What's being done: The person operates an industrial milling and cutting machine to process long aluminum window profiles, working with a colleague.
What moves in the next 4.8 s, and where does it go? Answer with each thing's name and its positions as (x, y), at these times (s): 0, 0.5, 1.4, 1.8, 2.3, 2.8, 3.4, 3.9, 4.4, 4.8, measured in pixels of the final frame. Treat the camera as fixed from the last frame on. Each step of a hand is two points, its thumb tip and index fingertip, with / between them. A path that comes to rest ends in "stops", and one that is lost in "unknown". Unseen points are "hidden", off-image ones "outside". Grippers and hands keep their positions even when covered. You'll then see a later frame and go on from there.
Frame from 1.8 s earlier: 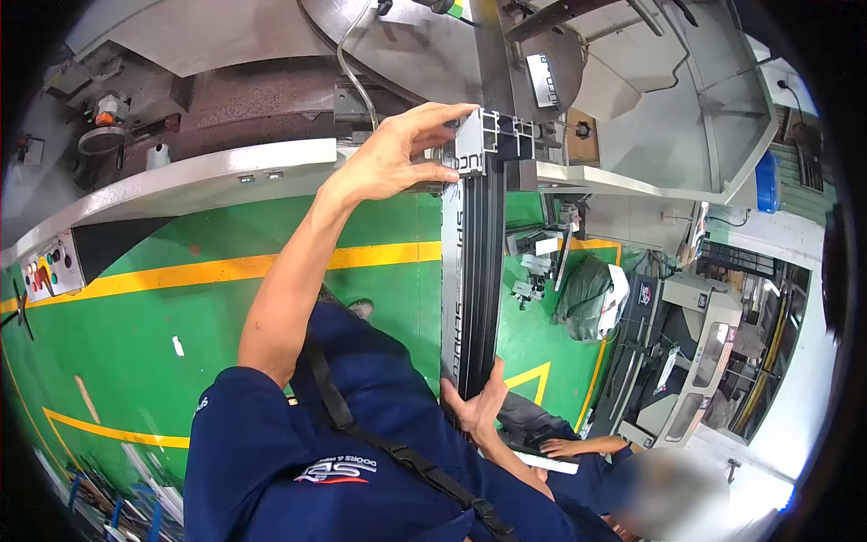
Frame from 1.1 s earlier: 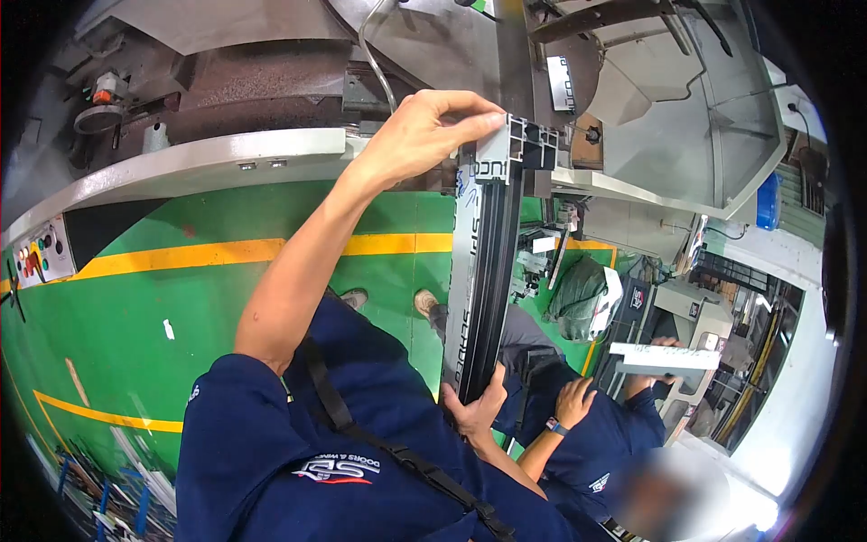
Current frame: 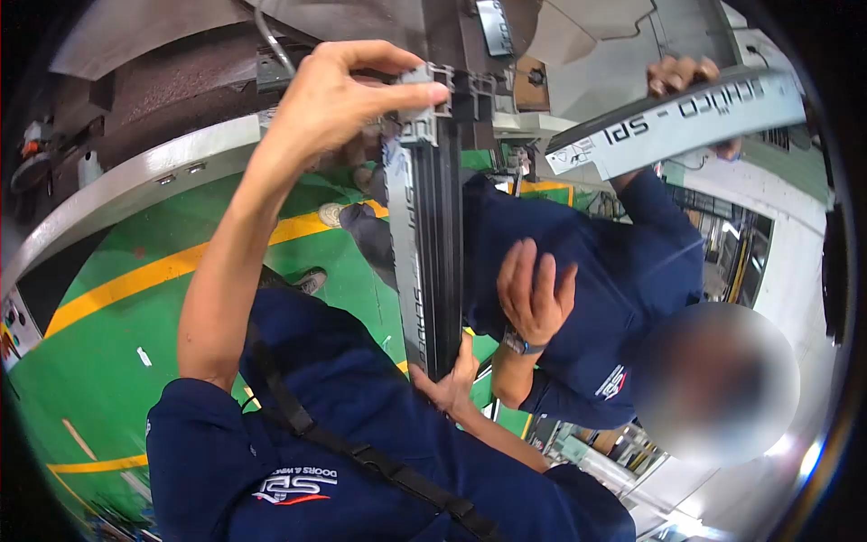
long black aluminum window profile: (428, 264) (422, 273) (424, 262) (421, 269) (405, 258) (368, 255) (371, 257) (383, 257) (392, 253) (381, 261)
small aluminum profile offcut: (444, 103) (464, 144) (444, 92) (429, 85) (403, 81) (358, 63) (388, 64) (395, 60) (396, 56) (401, 55)
left hand: (437, 95)/(415, 71) (454, 131)/(449, 111) (435, 83)/(424, 65) (414, 99)/(409, 59) (401, 91)/(390, 46) (380, 83)/(338, 20) (416, 94)/(385, 62) (423, 85)/(402, 62) stops
right hand: (410, 365)/(449, 326) (415, 372)/(455, 335) (427, 370)/(462, 325) (424, 372)/(467, 320) (427, 368)/(465, 316) (418, 367)/(446, 318) (426, 359)/(443, 318) (438, 350)/(448, 315) (450, 342)/(450, 313) (447, 353)/(445, 325)

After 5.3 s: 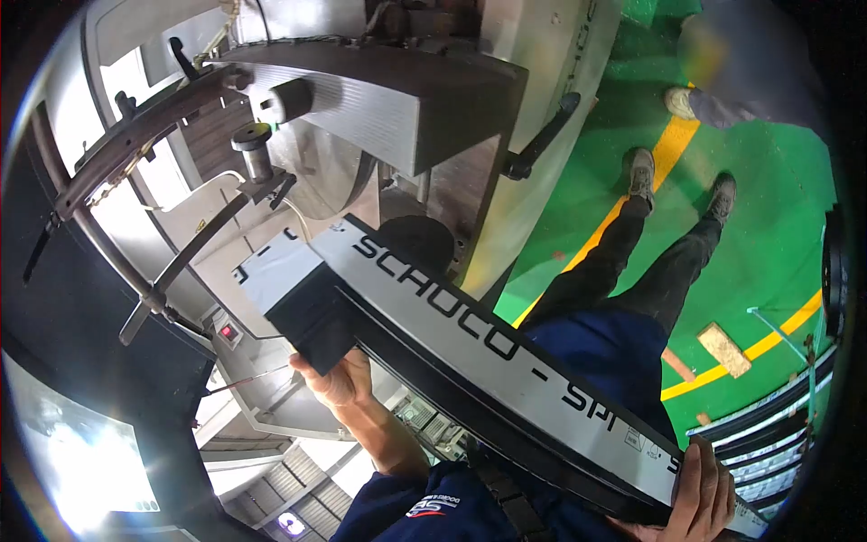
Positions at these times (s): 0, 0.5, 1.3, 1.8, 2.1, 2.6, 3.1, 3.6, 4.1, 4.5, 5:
long black aluminum window profile: (501, 386) (506, 384) (531, 394) (562, 470) (587, 504) (576, 520) (585, 513) (573, 508) (578, 517) (582, 505) (576, 512)
small aluminum profile offcut: (295, 298) (300, 298) (290, 311) (319, 420) (484, 409) (625, 329) (713, 251) (728, 213) (762, 204) (759, 223) (776, 224)
left hand: (278, 385)/(287, 314) (285, 376)/(288, 313) (307, 353)/(282, 300) (300, 426)/(289, 391) (449, 398)/(479, 385) (573, 320)/(594, 298) (713, 264)/(715, 236) (725, 204)/(717, 190) (762, 216)/(746, 195) (758, 240)/(751, 225) (772, 249)/(764, 227)
right hand: (635, 509)/(697, 444) (628, 509)/(698, 441) (603, 516)/(658, 506) (586, 528)/(661, 506) (586, 540)/(671, 510) outside/(670, 539) outside/(675, 533) outside/(675, 541) outside outside outside

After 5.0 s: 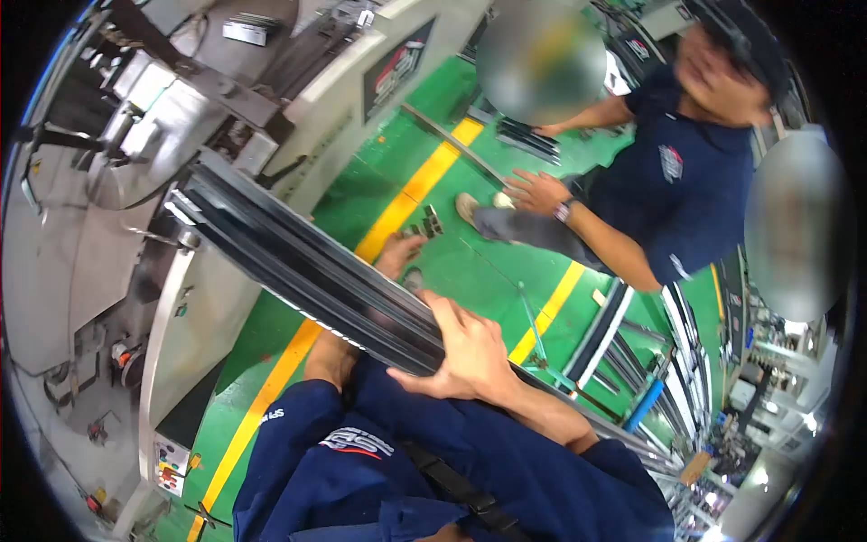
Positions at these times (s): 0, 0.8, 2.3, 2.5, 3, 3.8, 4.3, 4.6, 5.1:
long black aluminum window profile: (332, 285) (324, 278) (346, 253) (355, 255) (358, 240) (354, 241) (343, 244) (350, 243) (340, 266)
small aluminum profile offcut: (424, 225) (303, 77) hidden hidden hidden hidden hidden hidden hidden
left hand: (423, 236)/(418, 232) (321, 79)/(322, 81) (285, 97)/(294, 92) (286, 99)/(293, 94) (359, 311)/(366, 301) (165, 92)/(138, 69) (173, 106)/(146, 85) (198, 140)/(174, 108) (156, 207)/(183, 125)
right hand: (399, 370)/(426, 292) (404, 381)/(433, 300) (416, 378)/(448, 299) (419, 377)/(454, 297) (420, 358)/(455, 281) (432, 359)/(465, 277) (430, 361)/(462, 274) (432, 367)/(464, 284) (435, 376)/(463, 295)

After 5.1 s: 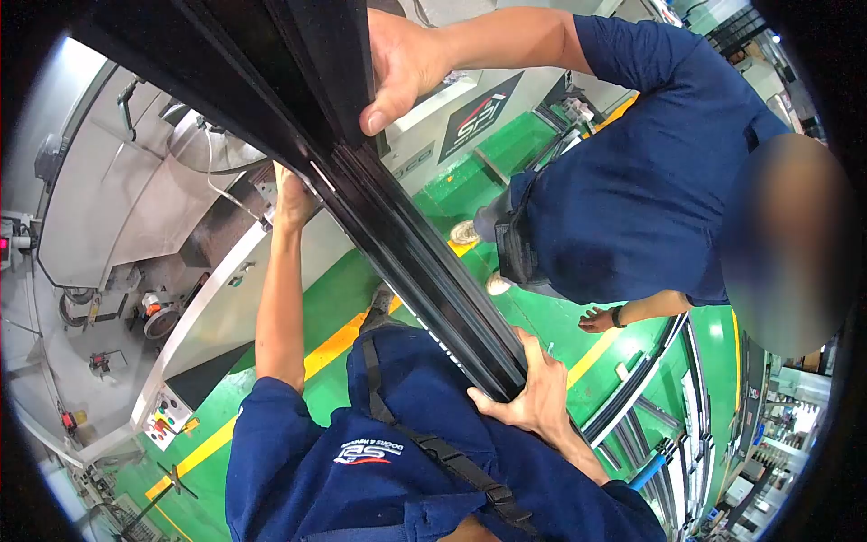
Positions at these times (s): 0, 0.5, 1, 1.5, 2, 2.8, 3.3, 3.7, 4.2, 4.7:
long black aluminum window profile: (427, 278) (417, 284) (409, 288) (412, 281) (413, 276) (424, 282) (428, 284) (414, 269) (417, 251) (434, 259)
left hand: (274, 180)/(304, 118) (261, 183)/(308, 132) (270, 182)/(317, 145) (278, 178)/(320, 145) (286, 177)/(328, 143) (322, 151)/(335, 135) (316, 153)/(336, 133) (290, 176)/(341, 138) (311, 171)/(342, 141) (270, 172)/(309, 129)
right hand: (477, 391)/(516, 327) (474, 405)/(515, 335) (462, 400)/(500, 340) (462, 394)/(503, 334) (461, 387)/(500, 326) (469, 378)/(505, 316) (469, 372)/(506, 313) (463, 372)/(499, 313) (465, 374)/(502, 307) (468, 386)/(506, 322)

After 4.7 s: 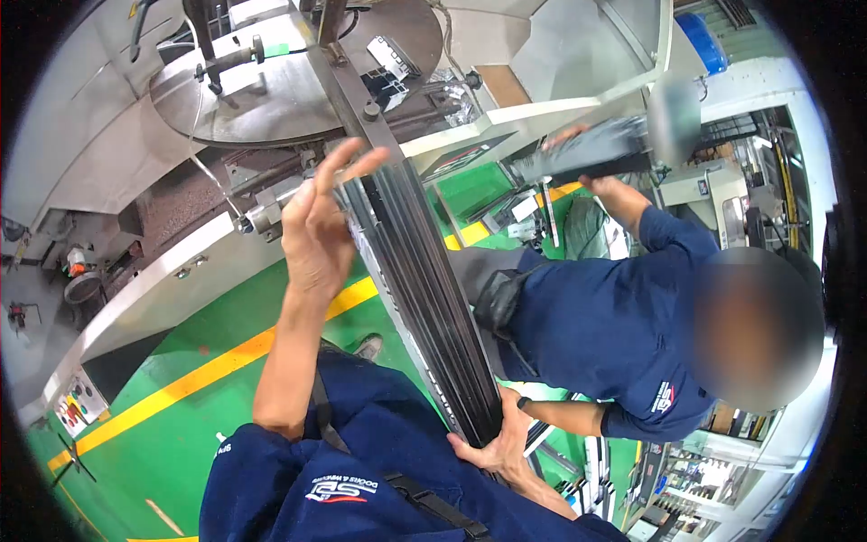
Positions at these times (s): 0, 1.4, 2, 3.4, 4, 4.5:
long black aluminum window profile: (431, 312) (409, 330) (412, 326) (412, 325) (420, 336) (420, 339)
left hand: (326, 189)/(358, 143) (377, 196)/(379, 198) (365, 192)/(382, 188) (335, 241)/(339, 150) (426, 276)/(404, 209) (436, 262)/(401, 199)
right hand: (450, 436)/(492, 382) (444, 455)/(480, 404) (443, 451)/(481, 399) (446, 449)/(482, 395) (446, 442)/(480, 391) (447, 440)/(482, 388)

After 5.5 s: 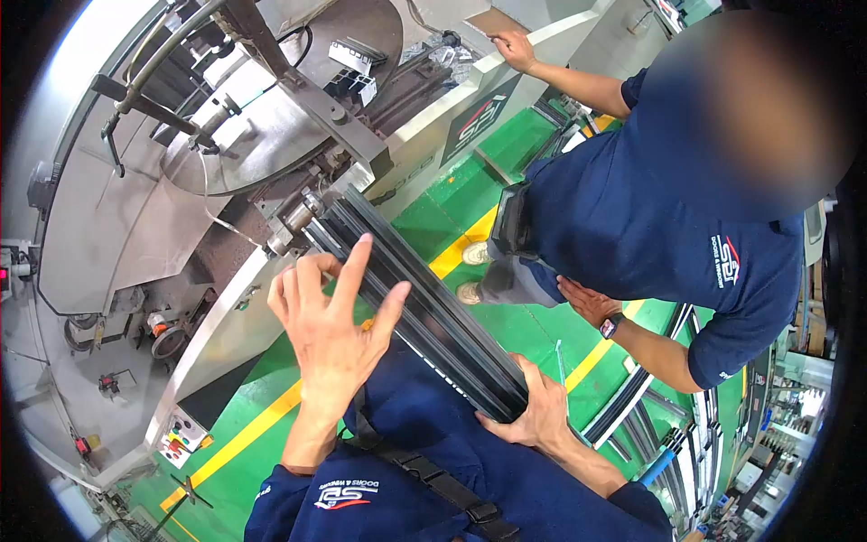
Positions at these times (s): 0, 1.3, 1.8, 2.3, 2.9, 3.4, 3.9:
long black aluminum window profile: (433, 318) (426, 312) (435, 304) (446, 304) (452, 302) stops
left hand: (397, 288)/(366, 242) (308, 308)/(339, 318) (293, 253)/(304, 253) (304, 242)/(313, 252) (310, 247)/(315, 253) (320, 256)/(320, 258) (325, 274)/(311, 228)

